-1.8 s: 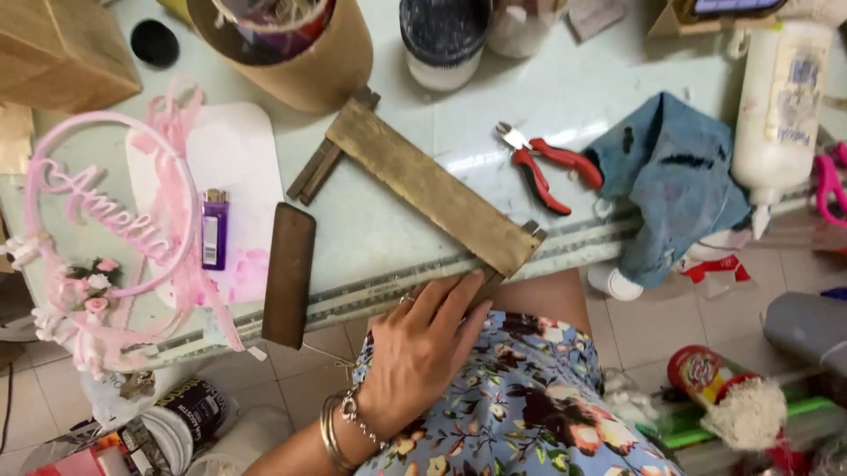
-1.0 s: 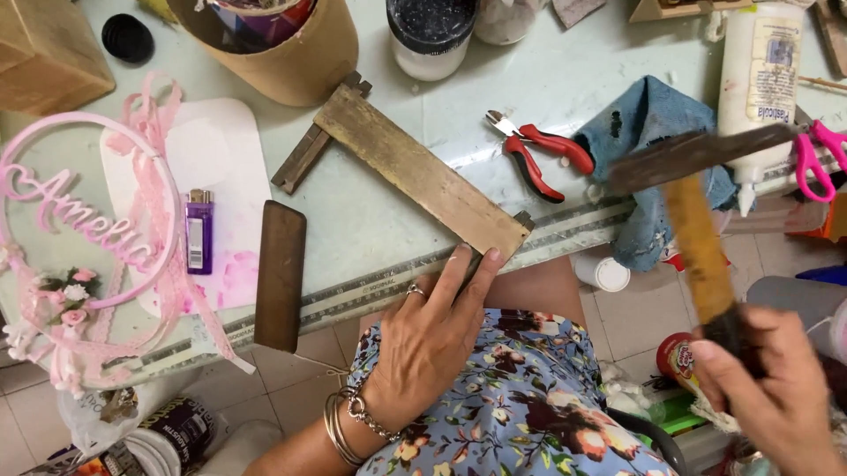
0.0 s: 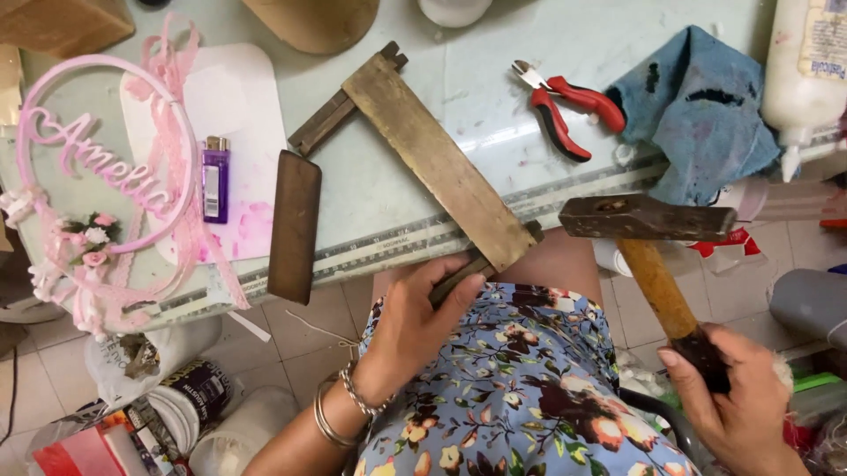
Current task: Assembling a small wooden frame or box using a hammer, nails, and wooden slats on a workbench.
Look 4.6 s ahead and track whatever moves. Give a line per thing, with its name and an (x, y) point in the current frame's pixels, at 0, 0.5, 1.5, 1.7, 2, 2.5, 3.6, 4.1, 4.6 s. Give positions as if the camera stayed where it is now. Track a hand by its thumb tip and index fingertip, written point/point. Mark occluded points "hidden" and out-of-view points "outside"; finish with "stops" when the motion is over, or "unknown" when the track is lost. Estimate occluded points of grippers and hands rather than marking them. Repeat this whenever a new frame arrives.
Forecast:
wooden frame with crossed legs: (434, 164) (442, 164) (438, 161) (439, 160) (441, 162) (438, 164) (441, 161) (453, 173) (451, 180)
hammer with wooden handle and black grip: (658, 284) (624, 298) (624, 323) (614, 317) (674, 312) (629, 293) (654, 311) (659, 203) (609, 145)
left hand: (478, 281)/(476, 276) (493, 269)/(498, 297) (498, 264)/(483, 300) (499, 263)/(486, 301) (502, 267)/(504, 295) (512, 263)/(501, 303) (518, 256)/(517, 290) (524, 282)/(516, 313) (518, 297)/(534, 307)
right hand: (666, 352)/(689, 367) (657, 374)/(685, 335) (663, 383)/(686, 348) (655, 380)/(671, 346) (692, 374)/(725, 348) (672, 368)/(692, 331) (686, 374)/(720, 342) (695, 302)/(724, 263) (616, 287)/(643, 223)

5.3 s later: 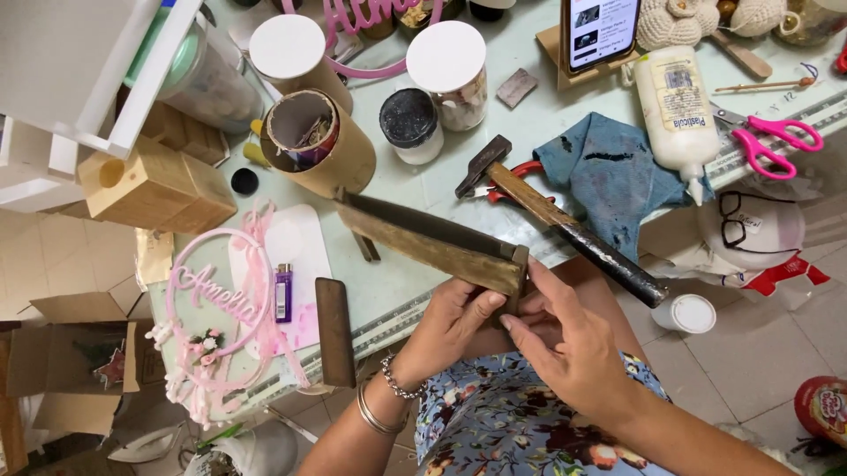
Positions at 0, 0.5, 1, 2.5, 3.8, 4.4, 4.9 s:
wooden frame with crossed legs: (430, 246) (430, 255) (432, 280) (445, 309) (465, 312) (431, 306) (413, 313)
left hand: (500, 294)/(502, 309) (495, 311)/(498, 304) (487, 337)/(496, 320) (368, 396)/(361, 382) (399, 363)/(425, 406) (373, 365)/(404, 396) (375, 366)/(403, 404)
right hand: (508, 332)/(530, 261) (521, 320)/(526, 276) (537, 329)/(531, 308) (464, 329)/(413, 287) (570, 286)/(575, 277) (468, 317)/(458, 304) (377, 336)/(367, 343)

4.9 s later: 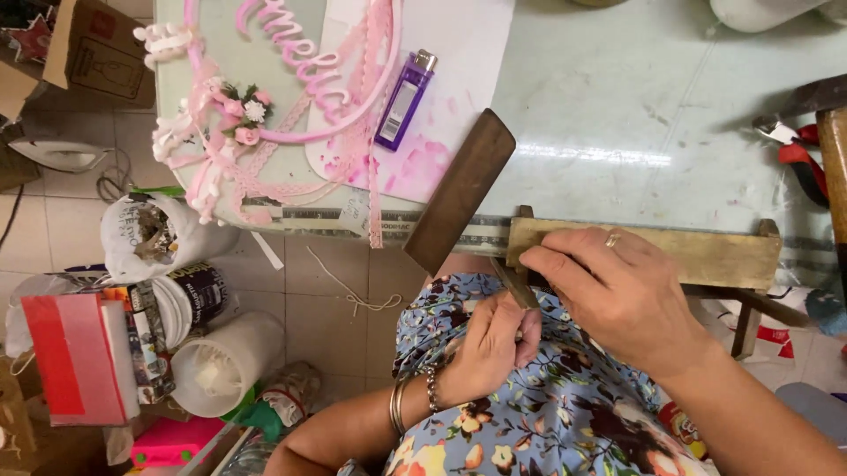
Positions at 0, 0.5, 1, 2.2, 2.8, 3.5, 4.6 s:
wooden frame with crossed legs: (642, 262) (655, 259) (664, 258) (658, 249) (687, 254) (695, 269) (664, 280)
left hand: (522, 289)/(526, 347) (531, 289)/(534, 334) (535, 317)/(544, 329) (527, 303)/(541, 331) (540, 298)/(563, 340) (547, 306)/(580, 342) (519, 297)/(539, 319)
right hand: (554, 256)/(532, 255) (572, 260)/(543, 252) (565, 258)/(549, 251) (808, 297)/(818, 259) (665, 262)/(577, 227) (639, 282)/(557, 236) (580, 280)/(575, 241)

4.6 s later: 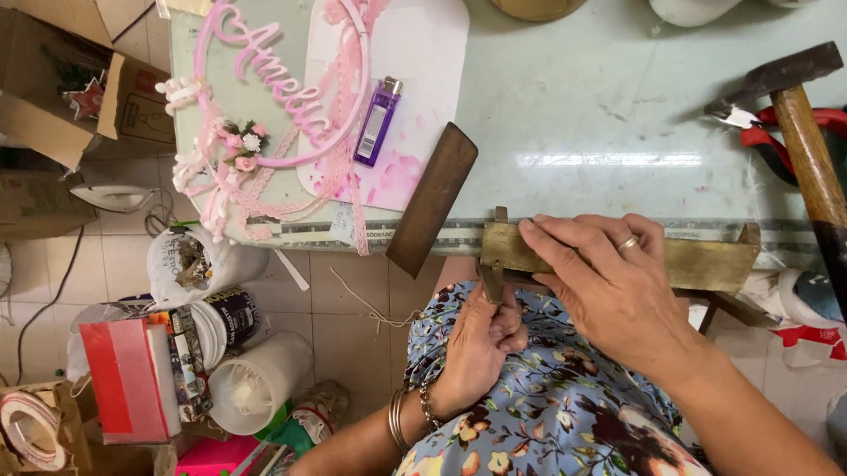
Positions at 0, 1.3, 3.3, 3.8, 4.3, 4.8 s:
wooden frame with crossed legs: (619, 260) (627, 237) (596, 215) (579, 227) (577, 230) (587, 240)
hammer with wooden handle and black grip: (810, 159) (810, 159) hidden (626, 304) (644, 291) (619, 323)
left hand: (492, 288)/(512, 308) (465, 294)/(474, 296) (438, 247)/(486, 236) (438, 258)/(477, 240) (425, 258)/(474, 240) (443, 258)/(482, 243)
right hand: (539, 266)/(526, 228) (550, 252)/(524, 212) unknown

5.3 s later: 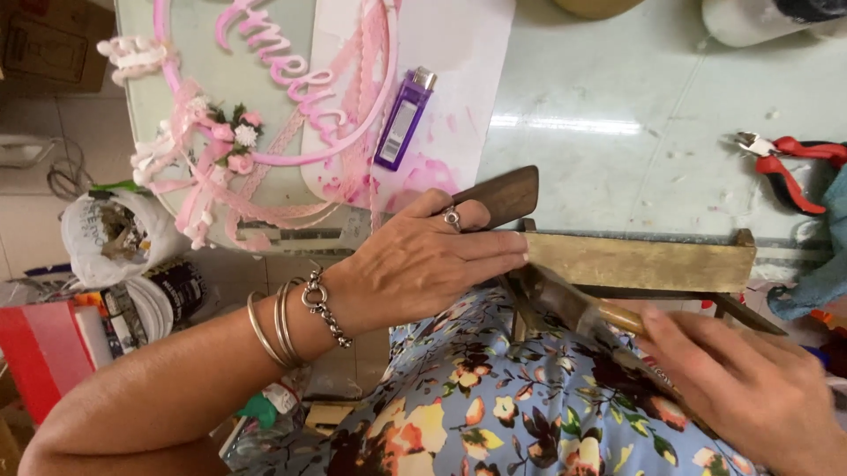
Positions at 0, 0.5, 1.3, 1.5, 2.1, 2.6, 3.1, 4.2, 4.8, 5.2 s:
wooden frame with crossed legs: (635, 268) (638, 269) (642, 270) (639, 272) (642, 370) outside (730, 229) (776, 231) outside outside
hammer with wooden handle and black grip: (622, 320) (618, 319) (724, 178) (734, 206) stops
left hand: (473, 263)/(518, 254) (470, 262)/(518, 255) (490, 298)/(525, 257) (491, 300)/(530, 256) (533, 382)/(521, 338) outside (619, 329)/(651, 304) (670, 334)/(695, 315) (771, 352)/(770, 292) (841, 298)/(824, 256)
right hand: (654, 360)/(650, 317) (655, 362)/(647, 312) (762, 224)/(760, 174) (630, 322)/(656, 248) (690, 380)/(724, 332) outside (726, 397)/(805, 392) (739, 381)/(764, 355) outside outside

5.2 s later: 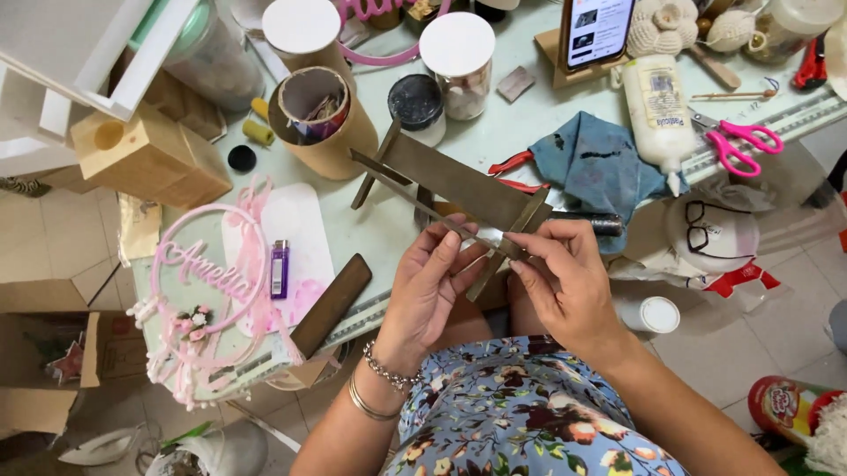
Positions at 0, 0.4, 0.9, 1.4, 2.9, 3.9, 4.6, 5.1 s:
wooden frame with crossed legs: (450, 198) (454, 205) (464, 214) (458, 218) (430, 266) (434, 279) (445, 275) (436, 253)
left hand: (455, 236)/(461, 221) (480, 227)/(479, 218) (503, 232)/(490, 223) (491, 239)/(481, 240) (477, 308)/(476, 305) (465, 306)/(459, 292) (479, 312)/(476, 298) (438, 293)/(445, 260)
right hand: (518, 258)/(514, 233) (545, 249)/(544, 225) (552, 264)/(558, 222) (551, 277)/(541, 281) (536, 286)/(532, 299) (534, 329)/(499, 296) (544, 333)/(507, 321) (506, 310)/(481, 299)

